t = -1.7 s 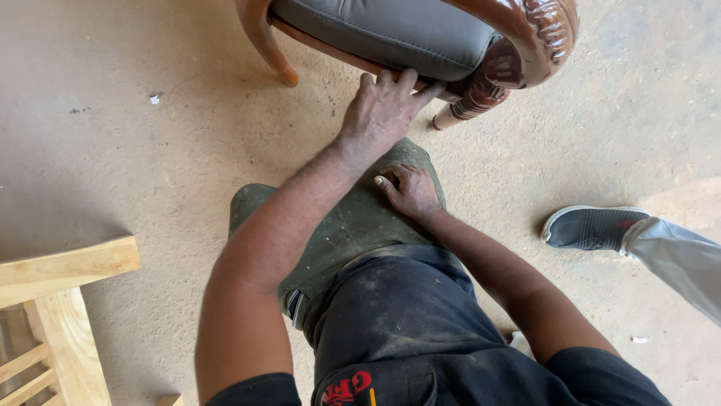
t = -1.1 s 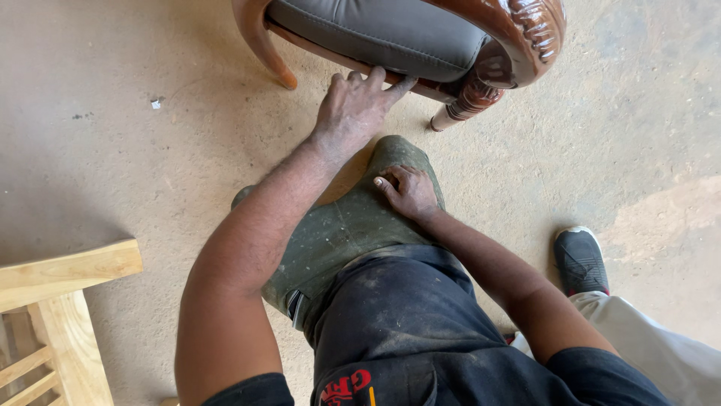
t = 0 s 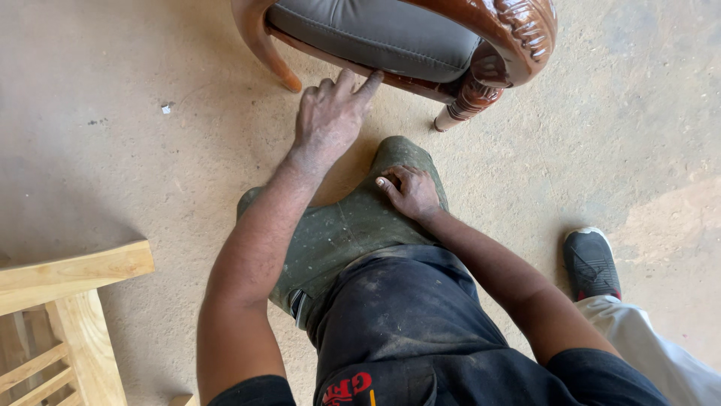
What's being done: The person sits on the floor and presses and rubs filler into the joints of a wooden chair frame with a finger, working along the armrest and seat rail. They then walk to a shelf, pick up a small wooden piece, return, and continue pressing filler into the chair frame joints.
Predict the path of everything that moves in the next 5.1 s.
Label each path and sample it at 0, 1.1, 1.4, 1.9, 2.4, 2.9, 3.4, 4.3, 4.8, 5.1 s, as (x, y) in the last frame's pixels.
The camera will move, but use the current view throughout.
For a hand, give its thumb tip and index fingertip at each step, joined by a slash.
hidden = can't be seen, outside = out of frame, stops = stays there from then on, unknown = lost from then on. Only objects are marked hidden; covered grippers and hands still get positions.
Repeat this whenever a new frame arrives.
left hand: (364, 105)/(373, 72) (385, 111)/(399, 82) (411, 113)/(436, 82) (399, 107)/(428, 76) (394, 108)/(412, 77) (417, 112)/(443, 81) (379, 107)/(408, 74) (372, 153)/(362, 143) (321, 180)/(302, 184) (343, 216)/(328, 210)
right hand: (377, 180)/(386, 175) (372, 178)/(383, 172) (372, 179)/(382, 174) (372, 178)/(381, 173) (369, 177)/(380, 172) (369, 177)/(379, 172) (376, 180)/(385, 175) (368, 174)/(378, 166) (370, 208)/(385, 191) (403, 253)/(418, 241)

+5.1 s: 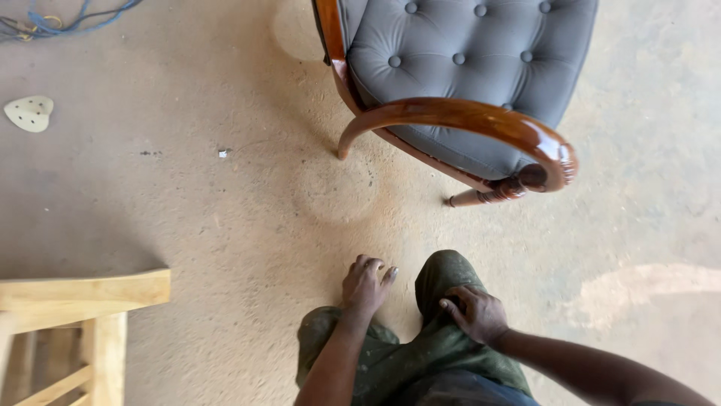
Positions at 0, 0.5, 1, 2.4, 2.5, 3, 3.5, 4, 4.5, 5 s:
left hand: (398, 267)/(383, 262) (416, 348)/(400, 342) (592, 264)/(549, 274) outside outside outside outside outside outside outside
right hand: (440, 301)/(447, 293) (530, 376)/(528, 371) outside outside outside outside outside outside outside outside

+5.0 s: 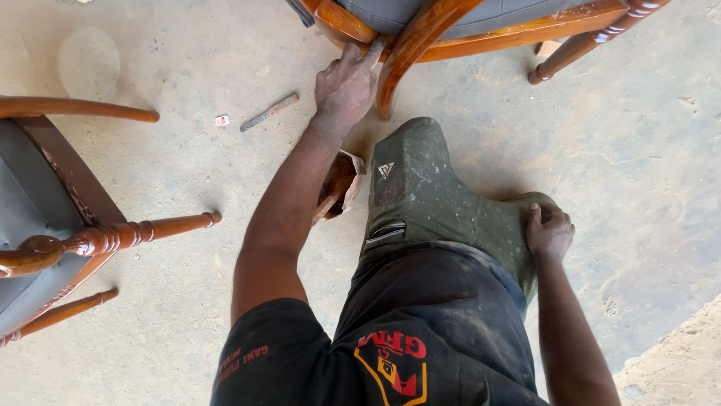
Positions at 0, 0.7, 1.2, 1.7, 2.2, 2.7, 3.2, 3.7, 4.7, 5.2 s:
left hand: (369, 78)/(376, 42) (375, 80)/(379, 39) (374, 77)/(380, 41) (370, 83)/(374, 44) (428, 117)/(425, 80) (521, 88)/(537, 34) (488, 93)/(489, 44) (452, 83)/(415, 53) (433, 99)/(417, 49) (433, 93)/(414, 45)

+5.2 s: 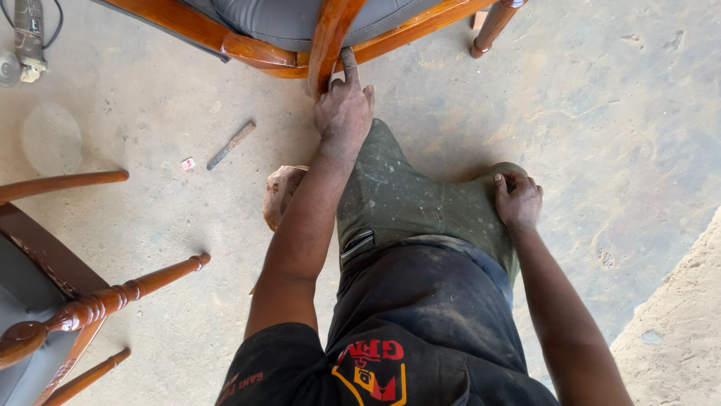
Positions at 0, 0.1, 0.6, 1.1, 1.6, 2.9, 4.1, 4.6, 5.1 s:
left hand: (371, 91)/(340, 50) (372, 91)/(340, 49) (375, 88)/(338, 45) (391, 76)/(345, 38) (387, 78)/(342, 39) (462, 48)/outside (435, 191)/(429, 163) (410, 239)/(392, 216) outside
right hand: (497, 175)/(507, 175) (496, 175)/(506, 175) (496, 172)/(506, 173) (496, 171)/(506, 171) (496, 171)/(506, 171) (498, 173)/(505, 172) (492, 195)/(507, 188) (480, 278)/(494, 274) (440, 405)/(449, 359)

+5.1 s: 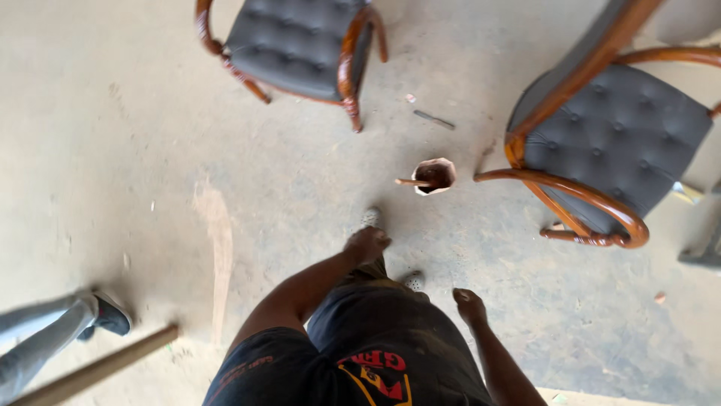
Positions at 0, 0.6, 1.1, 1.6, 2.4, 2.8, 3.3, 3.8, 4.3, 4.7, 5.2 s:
left hand: (389, 242)/(384, 241) (250, 220)/(250, 220) (184, 139)/(194, 144) (118, 103)/(131, 112) (106, 94)/(113, 102) (107, 120)/(113, 129) (125, 77)/(132, 84) (158, 92)/(159, 97) (162, 84)/(162, 89) (159, 69)/(161, 75) (97, 49)/(104, 60)
right hand: (448, 283)/(452, 282) (354, 213)/(360, 222) (295, 159)/(307, 169) (217, 49)/(222, 63) (224, 20)/(239, 1) (244, 11)/outside (227, 104)/(243, 98) (360, 72)/(378, 56) (349, 88)/(357, 68) (293, 142)/(305, 158) (220, 52)/(232, 64)

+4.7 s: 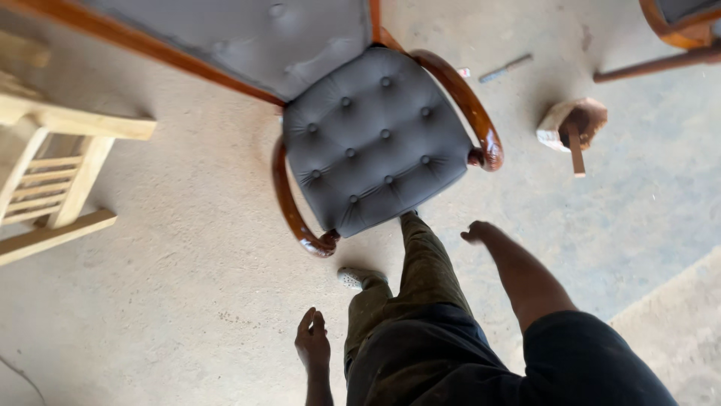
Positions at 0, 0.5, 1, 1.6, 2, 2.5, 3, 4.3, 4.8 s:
left hand: (317, 312)/(313, 309) (259, 352)/(262, 347) (207, 327)/(218, 318) (74, 215)/(91, 209) outside outside outside outside outside
right hand: (451, 232)/(465, 231) (347, 248)/(355, 240) (290, 258)/(296, 249) (173, 164)/(182, 164) (179, 100)/(195, 107) (162, 26)/(183, 40) outside outside outside

